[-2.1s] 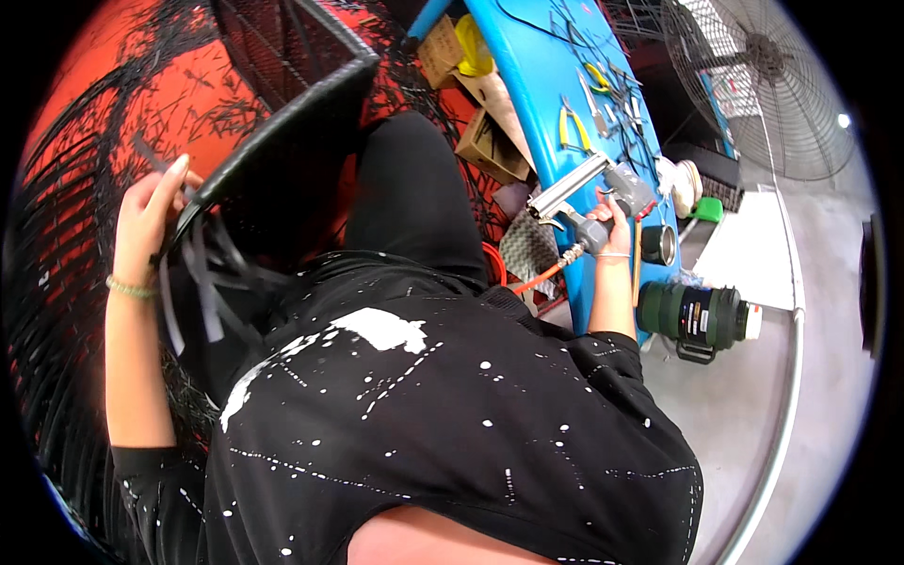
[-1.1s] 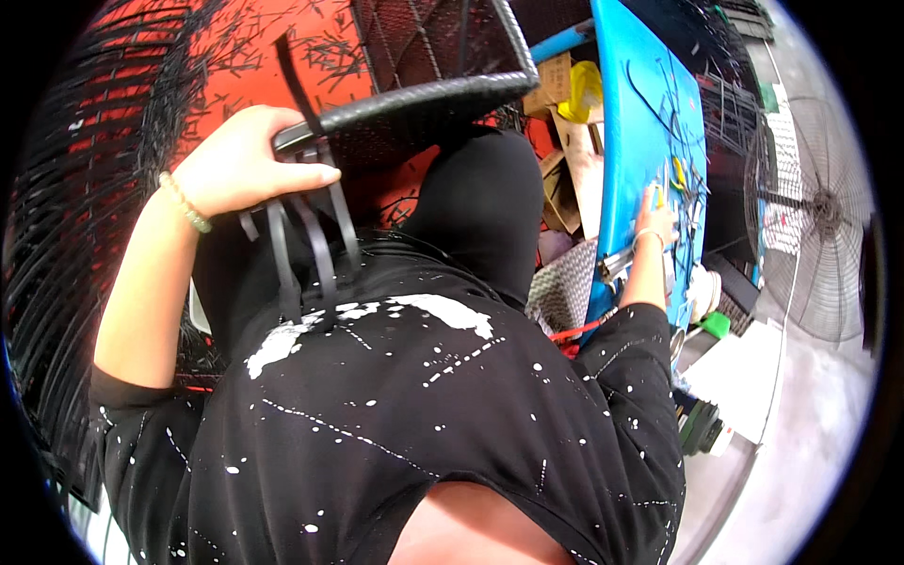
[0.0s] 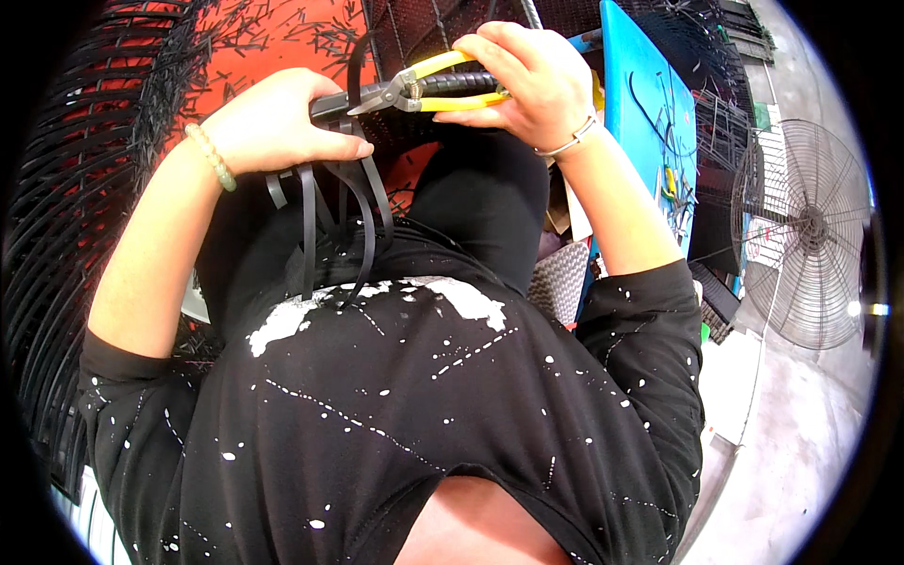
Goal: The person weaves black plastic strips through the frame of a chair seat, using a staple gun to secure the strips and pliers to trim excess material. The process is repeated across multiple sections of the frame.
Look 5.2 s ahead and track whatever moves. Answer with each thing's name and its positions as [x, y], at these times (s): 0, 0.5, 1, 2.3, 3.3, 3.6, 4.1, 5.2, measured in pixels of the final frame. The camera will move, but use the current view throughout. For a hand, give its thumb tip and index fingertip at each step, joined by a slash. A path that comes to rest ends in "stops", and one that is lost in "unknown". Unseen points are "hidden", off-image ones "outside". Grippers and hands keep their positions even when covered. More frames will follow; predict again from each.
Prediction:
black woven chair seat frame: [431, 64] [450, 81] [468, 88] [479, 87] [482, 56] [484, 45] [432, 126] [424, 131]
yellow-handled cutting pliers: [417, 89] [623, 100] hidden [634, 211] stops
black plastic strips: [339, 212] [340, 204] [333, 192] [317, 272] [329, 247] [328, 234] [352, 277] [351, 270]
left hand: [360, 154]/[329, 132] [364, 135]/[335, 135] [349, 140]/[353, 96] [360, 53]/[321, 88] [314, 192]/[339, 162] [306, 122]/[324, 105] [312, 117]/[328, 116] [330, 171]/[338, 172]
right hand: [447, 109]/[463, 44] [602, 121]/[633, 108] [614, 171]/[656, 168] [362, 208]/[396, 172] [367, 199]/[360, 175] [369, 200]/[360, 171] [383, 267]/[357, 252] [394, 267]/[361, 249]

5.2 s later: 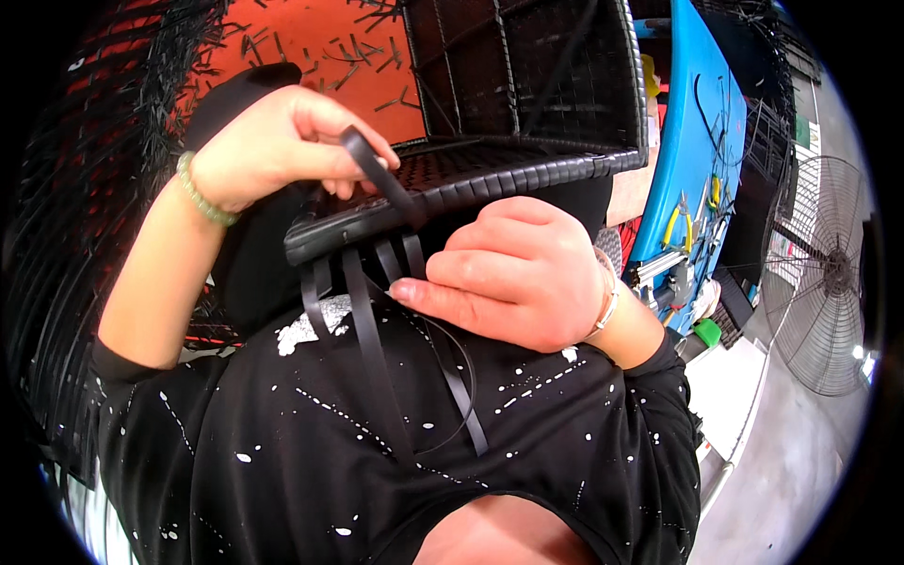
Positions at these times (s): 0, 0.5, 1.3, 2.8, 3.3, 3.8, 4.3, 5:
black woven chair seat frame: [501, 134] [499, 138] [517, 141] [536, 144] [522, 133] [515, 124] [469, 108] [442, 129]
black plastic strips: [395, 304] [359, 296] [363, 283] [412, 313] [412, 296] [421, 299] [441, 300] [413, 294]
left hand: [371, 169]/[380, 167] [330, 207]/[342, 191] [273, 171]/[284, 143] [343, 196]/[431, 130] [340, 110]/[396, 69] [365, 152]/[374, 50] [383, 282]/[383, 220] [342, 280]/[341, 218]
right hand: [448, 303]/[411, 286] [449, 313]/[431, 300] [449, 334]/[461, 319] [442, 267]/[438, 248] [450, 251]/[450, 232] [446, 272]/[441, 241] [438, 269]/[452, 232] [458, 212]/[467, 214]

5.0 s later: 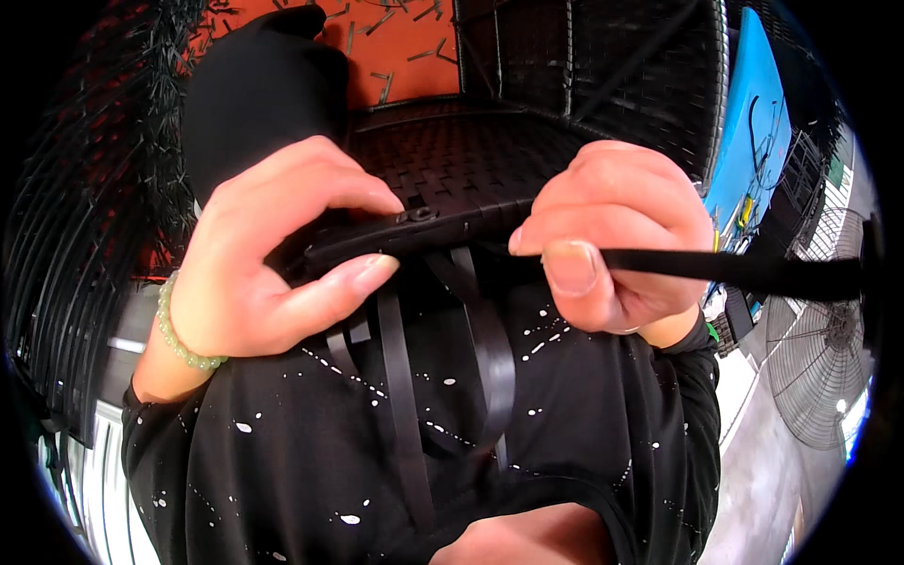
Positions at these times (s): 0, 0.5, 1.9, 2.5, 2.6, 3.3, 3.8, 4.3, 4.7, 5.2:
black woven chair seat frame: [516, 127] [494, 131] [609, 115] [622, 115] [619, 112] [607, 96] [615, 62] [615, 48] [606, 41] [593, 25]
black plastic strips: [459, 332] [447, 335] [366, 182] [386, 192] [379, 193] [396, 195] [367, 67] [377, 50] [357, 66] outside
left hand: [371, 288]/[372, 208] [327, 347]/[339, 282] [303, 170]/[315, 145] [274, 134]/[318, 121] [281, 143]/[313, 113] [335, 147]/[334, 117] [345, 93]/[347, 75] [323, 50]/[338, 31] [329, 54]/[339, 38] [343, 48]/[354, 26]
right hand: [528, 250]/[530, 239] [511, 252]/[506, 236] [410, 182]/[430, 149] [423, 165]/[424, 137] [421, 163]/[423, 134] [395, 138]/[385, 111] [400, 82]/[420, 54] [421, 71]/[420, 50] [413, 91]/[395, 57] [392, 51]/[417, 35]

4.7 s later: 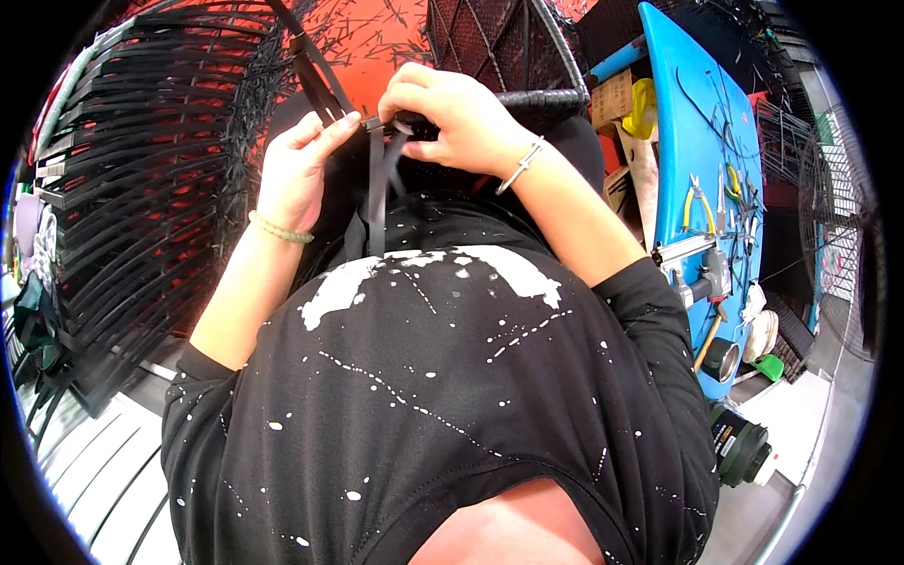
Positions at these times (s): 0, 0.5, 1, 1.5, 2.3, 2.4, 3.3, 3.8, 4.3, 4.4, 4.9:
black woven chair seat frame: [501, 68] [486, 61] [491, 60] [495, 58] [491, 63] [495, 66] [458, 117] [462, 112] [458, 108] [456, 106] [453, 100]
black plastic strips: [364, 127] [364, 80] [363, 69] [361, 68] [363, 71] [367, 80] [386, 255] [392, 270] [400, 259] [400, 257] [403, 247]
left hand: [347, 123]/[353, 114] [355, 116]/[360, 105] [353, 109]/[363, 102] [349, 104]/[361, 102] [353, 104]/[364, 108] [355, 114]/[367, 111] [296, 240]/[320, 235] [302, 243]/[325, 231] [300, 239]/[329, 227] [300, 237]/[330, 226] [317, 200]/[340, 202]
right hand: [400, 138]/[383, 115] [382, 114]/[397, 107] [384, 108]/[382, 96] [382, 111]/[382, 99] [382, 117]/[392, 105] [387, 125]/[406, 116] [456, 222]/[426, 195] [448, 223]/[418, 201] [458, 223]/[436, 196] [458, 223]/[436, 195] [446, 205]/[435, 182]

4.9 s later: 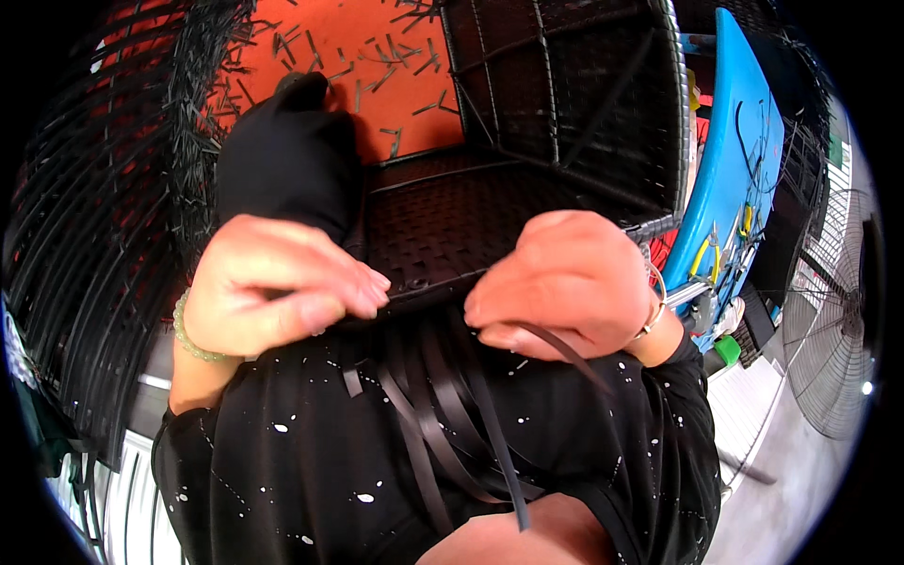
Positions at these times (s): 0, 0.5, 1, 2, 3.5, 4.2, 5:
black woven chair seat frame: [516, 169] [583, 163] [597, 168] [584, 166] [511, 169] [514, 162] [539, 173]
black plastic strips: [445, 403] [435, 412] [407, 390] [430, 416] [423, 370] [425, 356] [354, 351]
left hand: [330, 311]/[355, 298] [417, 352]/[477, 301] [436, 285]/[451, 257] [571, 120]/[507, 263] [444, 64]/[412, 153] [431, 183]/[384, 217] [422, 197]/[367, 227]
right hand: [487, 332]/[480, 312] [472, 286]/[492, 228] [446, 278]/[481, 232] [454, 258]/[464, 256] [464, 292]/[456, 240] [462, 282]/[439, 248] [692, 238]/[724, 208]

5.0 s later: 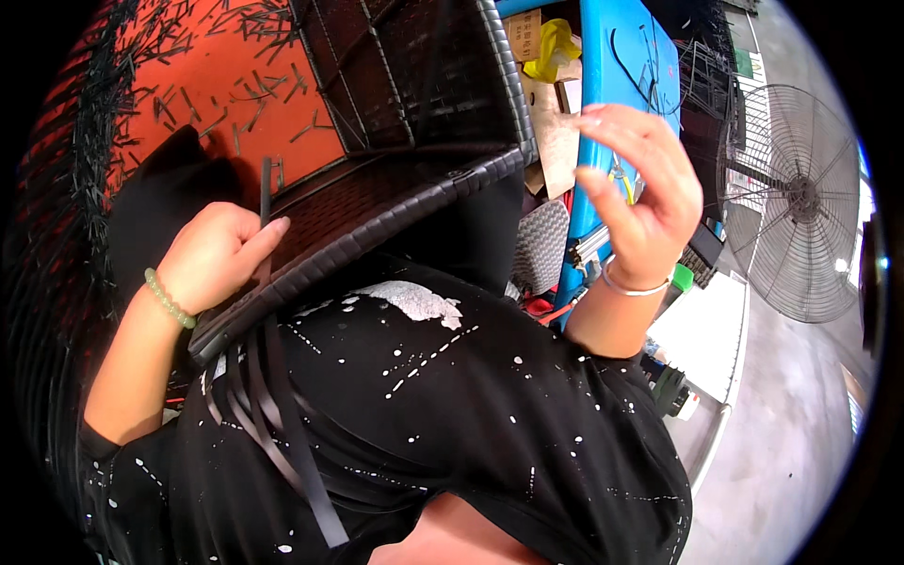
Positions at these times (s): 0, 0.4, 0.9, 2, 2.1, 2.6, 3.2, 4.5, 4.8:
black woven chair seat frame: [395, 162] [406, 163] [405, 157] [403, 157] [403, 161] [349, 172] [350, 162] [405, 137] [400, 136]
black plastic strips: [268, 388] [265, 400] [264, 399] [267, 404] [270, 404] [282, 395] [308, 385] [281, 328] [267, 329]
left hand: [287, 223]/[248, 267] [282, 231]/[245, 275] [285, 240]/[245, 279] [288, 239]/[250, 277] [288, 235]/[250, 274] [137, 196]/[191, 257] [188, 227]/[82, 151] [241, 136]/[255, 122] [245, 176]/[259, 175]
right hand: [561, 168]/[585, 123] [524, 202]/[541, 134] [491, 233]/[480, 145] [472, 241]/[463, 98] [474, 244]/[462, 125] [367, 267]/[339, 216] [298, 274]/[314, 272] [325, 313]/[310, 286] [322, 320]/[324, 300]

